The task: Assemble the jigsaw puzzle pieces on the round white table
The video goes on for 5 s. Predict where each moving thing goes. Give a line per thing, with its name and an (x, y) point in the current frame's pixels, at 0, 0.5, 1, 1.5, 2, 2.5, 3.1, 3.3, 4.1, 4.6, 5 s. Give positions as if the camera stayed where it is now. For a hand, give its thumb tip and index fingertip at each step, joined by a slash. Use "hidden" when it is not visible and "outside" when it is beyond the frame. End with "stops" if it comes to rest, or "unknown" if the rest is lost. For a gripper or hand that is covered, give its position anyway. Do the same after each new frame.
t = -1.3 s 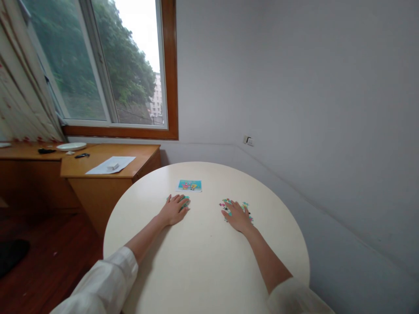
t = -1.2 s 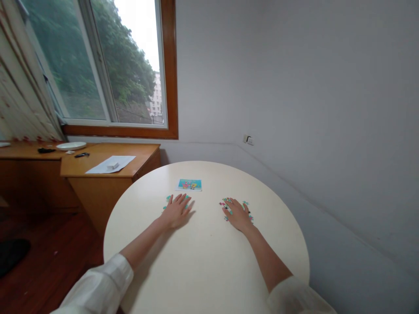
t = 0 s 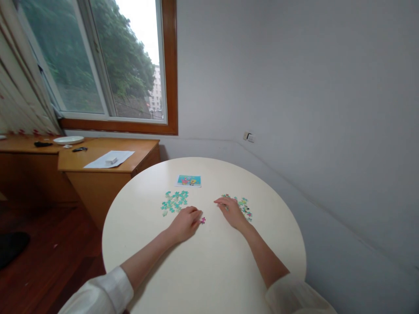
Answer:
right hand: (219, 204)/(213, 204) (233, 203)/(228, 202) (228, 210)/(229, 210) (227, 211)/(230, 208) (229, 205)/(227, 205) (230, 203)/(226, 202) (231, 203)/(226, 202) (231, 204)/(226, 203) (227, 205)/(223, 204) (219, 207)/(216, 208) (217, 207)/(215, 208)

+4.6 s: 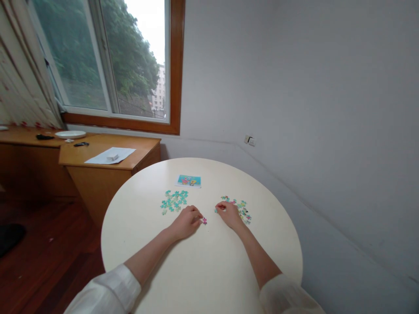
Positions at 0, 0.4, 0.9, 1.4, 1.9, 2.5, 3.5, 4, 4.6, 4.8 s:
left hand: (201, 221)/(204, 220) (200, 221)/(205, 220) (201, 221)/(204, 220) (201, 221)/(204, 220) (201, 221)/(204, 219) (201, 218)/(204, 218) (157, 191)/(156, 198) (161, 196)/(158, 201) stops
right hand: (218, 208)/(215, 209) (216, 208)/(215, 209) (217, 208)/(216, 205) (227, 210)/(229, 211) (224, 214)/(227, 214) (216, 208)/(219, 209) (207, 210)/(208, 207) (223, 198)/(223, 198) (228, 197)/(228, 197) (230, 197)/(229, 197)

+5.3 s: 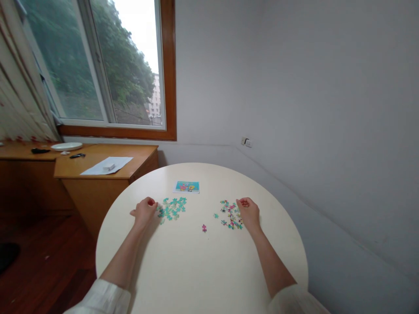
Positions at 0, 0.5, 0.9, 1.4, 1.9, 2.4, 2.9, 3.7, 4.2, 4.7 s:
left hand: (156, 203)/(155, 206) (160, 205)/(159, 208) (164, 206)/(162, 209) (167, 206)/(165, 210) (188, 215)/(189, 205) (189, 218)/(190, 214) (207, 231)/(204, 223) (203, 234)/(205, 229) (205, 236)/(206, 230) (205, 236)/(205, 229)
right hand: (237, 199)/(239, 203) (239, 198)/(241, 203) (239, 202)/(243, 206) (238, 202)/(243, 208) (234, 200)/(240, 207) (235, 199)/(244, 211) (237, 201)/(240, 205) (242, 202)/(243, 205) (220, 213)/(219, 212) (216, 218)/(216, 216)

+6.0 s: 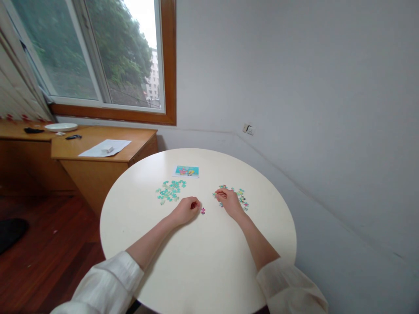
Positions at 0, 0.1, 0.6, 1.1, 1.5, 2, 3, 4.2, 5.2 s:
right hand: (215, 195)/(215, 195) (215, 195)/(215, 195) (216, 194)/(215, 196) (220, 192)/(217, 190) (221, 193)/(216, 191) (217, 195)/(215, 193) (223, 192)/(220, 190) (221, 205)/(221, 203) (220, 206)/(222, 204)

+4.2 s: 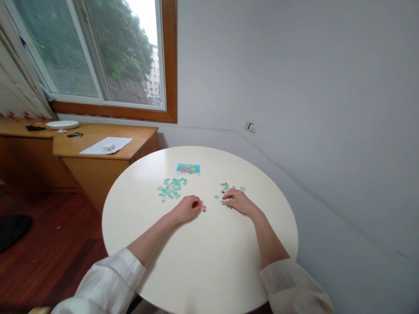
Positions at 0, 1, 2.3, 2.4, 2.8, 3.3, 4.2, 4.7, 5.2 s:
blue and pink jigsaw piece: hidden (223, 203) (212, 199) (212, 198) (212, 198) (214, 197) (213, 200) (212, 202) (209, 205)
left hand: (197, 207)/(200, 210) (197, 207)/(200, 210) (200, 206)/(202, 209) (200, 206)/(202, 209) (205, 211)/(206, 204) (205, 211)/(207, 208) (204, 210)/(205, 207) stops
right hand: (223, 203)/(223, 201) (223, 204)/(223, 202) (211, 198)/(210, 196) (212, 197)/(209, 194) (212, 197)/(209, 196) (214, 196)/(213, 195) (212, 199)/(213, 200) (211, 200)/(211, 201) (210, 203)/(208, 203)

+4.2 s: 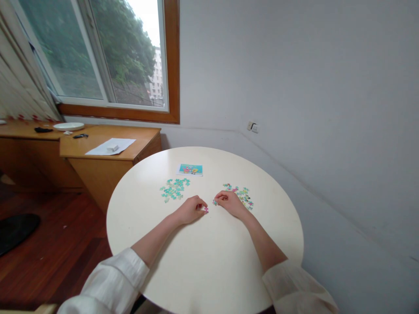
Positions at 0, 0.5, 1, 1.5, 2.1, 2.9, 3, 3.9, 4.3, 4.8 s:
blue and pink jigsaw piece: (215, 201) (214, 203) (211, 206) stops
left hand: (206, 211)/(208, 209) (205, 210)/(207, 208) (204, 210)/(207, 208) (205, 209)/(207, 208) (205, 209)/(207, 208) (205, 209)/(206, 208) (205, 209)/(206, 208) (206, 208)/(207, 208) (200, 207)/(208, 206) (197, 207)/(208, 207)
right hand: (214, 200)/(215, 201) (214, 201)/(213, 202) (212, 204)/(211, 204) (210, 206)/(209, 207) (210, 207)/(209, 209) (210, 207)/(209, 209) (210, 208)/(209, 210) (212, 203)/(211, 205) (230, 195)/(228, 196) (234, 194)/(230, 192)

